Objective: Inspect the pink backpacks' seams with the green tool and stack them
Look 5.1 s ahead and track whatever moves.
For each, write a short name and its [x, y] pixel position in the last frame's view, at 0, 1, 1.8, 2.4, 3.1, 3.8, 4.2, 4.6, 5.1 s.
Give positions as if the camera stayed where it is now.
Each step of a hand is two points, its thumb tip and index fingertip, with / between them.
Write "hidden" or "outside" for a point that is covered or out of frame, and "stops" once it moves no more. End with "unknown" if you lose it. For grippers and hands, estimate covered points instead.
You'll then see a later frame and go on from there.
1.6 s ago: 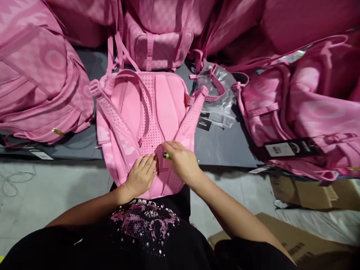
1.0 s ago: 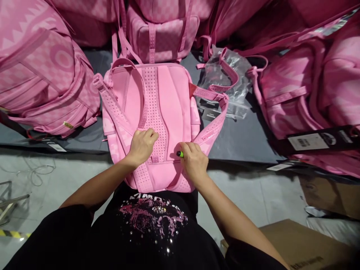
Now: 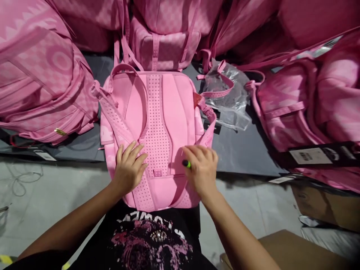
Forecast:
green pen-shaped tool: [187, 164] [207, 146] [200, 147] [187, 145] [173, 144] [181, 143] [166, 145] [172, 151] [160, 150]
pink patterned backpack: [155, 137] [151, 141] [155, 162] [151, 159] [140, 155] [132, 147] [123, 144] [139, 152] [142, 156]
left hand: [146, 161]/[148, 155] [141, 185]/[144, 180] [163, 142]/[158, 140] [140, 142]/[133, 134] [140, 138]/[144, 143] [140, 139]/[144, 144] [138, 138]/[139, 136] [146, 134]/[142, 141] [144, 145]/[148, 141]
right hand: [187, 160]/[180, 148] [195, 140]/[197, 137] [189, 144]/[188, 137] [184, 144]/[182, 134] [170, 143]/[165, 143] [161, 146]/[161, 145] [149, 134]/[146, 133] [170, 154]/[161, 144] [145, 151]/[139, 160]

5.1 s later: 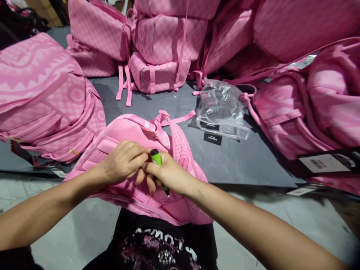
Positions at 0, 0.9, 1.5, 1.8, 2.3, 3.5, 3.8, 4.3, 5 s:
green pen-shaped tool: [159, 165] [199, 164] [200, 161] [192, 158] [190, 160] [168, 168] [168, 159] [177, 130] [168, 126]
pink patterned backpack: [143, 171] [147, 168] [142, 161] [138, 160] [138, 159] [143, 174] [148, 172] [151, 170] [152, 170]
left hand: [145, 162]/[148, 158] [156, 160]/[148, 153] [163, 161]/[160, 161] [161, 159]/[159, 160] [160, 159]/[158, 157] [148, 140]/[165, 119] [151, 142]/[169, 120] [152, 139]/[165, 117] [150, 139]/[162, 119]
right hand: [146, 167]/[141, 175] [204, 151]/[183, 156] [176, 154]/[178, 157] [169, 155]/[173, 156] [172, 155]/[175, 156] [159, 167]/[154, 161] [158, 164]/[155, 156] [161, 141]/[166, 128] [156, 146]/[161, 126]

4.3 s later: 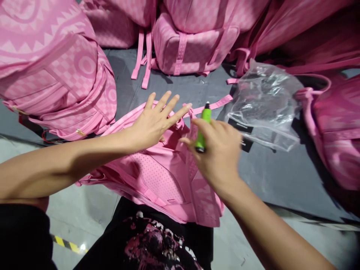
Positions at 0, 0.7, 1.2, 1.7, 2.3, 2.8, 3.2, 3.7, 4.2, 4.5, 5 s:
green pen-shaped tool: [204, 127] [189, 119] [189, 118] [183, 147] [168, 145] [167, 145] [163, 142] [160, 140] [153, 136] [155, 137] [157, 138]
left hand: [167, 133]/[189, 107] [164, 132]/[184, 110] [166, 127]/[181, 111] [160, 127]/[174, 106] [161, 128]/[174, 107] [160, 129]/[174, 107] [159, 130]/[173, 107] [142, 127]/[171, 100] [143, 127]/[171, 101] [139, 124]/[168, 101] [139, 122]/[157, 94]
right hand: [179, 138]/[188, 123] [169, 141]/[179, 119] [174, 139]/[181, 117] [181, 150]/[170, 145] [184, 155]/[169, 149] [185, 156]/[168, 149] [180, 154]/[163, 144] [176, 155]/[161, 140] [164, 148]/[154, 136] [163, 146]/[155, 136] [165, 149]/[157, 137]

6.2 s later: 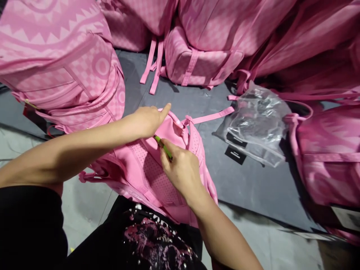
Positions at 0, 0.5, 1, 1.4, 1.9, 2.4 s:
green pen-shaped tool: [164, 148] [167, 150] [295, 168] [246, 158] [245, 222] [219, 150]
pink patterned backpack: [155, 171] [153, 169] [152, 166] [152, 167] [159, 171] [161, 177]
small black label card: [235, 154] [235, 154] [235, 154] [232, 151] [225, 203] [182, 137]
left hand: [149, 126]/[169, 105] [152, 126]/[168, 105] [155, 124]/[166, 103] [154, 124]/[165, 104] [156, 129]/[167, 105] [159, 130]/[157, 100]
right hand: [163, 150]/[159, 141] [163, 148]/[157, 141] [296, 173]/[273, 157] [243, 159]/[240, 157] [248, 214]/[235, 202] [199, 146]/[194, 148]

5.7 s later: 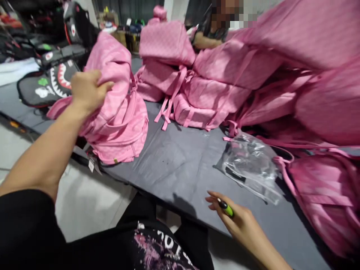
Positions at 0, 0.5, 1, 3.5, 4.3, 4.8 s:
green pen-shaped tool: [226, 208] hidden hidden [198, 156] [237, 207] [230, 206]
pink patterned backpack: [107, 86] [153, 152] [171, 175] [176, 185] [173, 177] [167, 169]
right hand: [211, 202]/[203, 191] [205, 176]/[197, 169] unknown

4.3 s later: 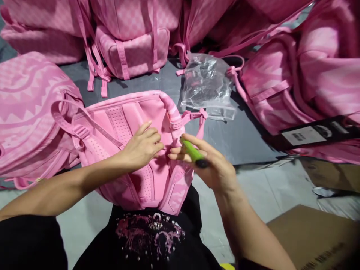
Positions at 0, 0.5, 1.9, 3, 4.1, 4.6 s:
green pen-shaped tool: [193, 154] [189, 155] [189, 156] [177, 211] [166, 169] [166, 165]
pink patterned backpack: [135, 150] [125, 142] [132, 128] [157, 217] [152, 189] [149, 178]
left hand: [164, 149]/[159, 146] [163, 149]/[159, 147] [161, 146]/[161, 150] [145, 190]/[146, 180] [150, 152]/[162, 127] [146, 142]/[156, 121]
right hand: [198, 148]/[183, 136] [181, 145]/[173, 147] [173, 144]/[171, 150] [162, 204]/[154, 194] [155, 170]/[151, 163] [161, 166]/[153, 163]

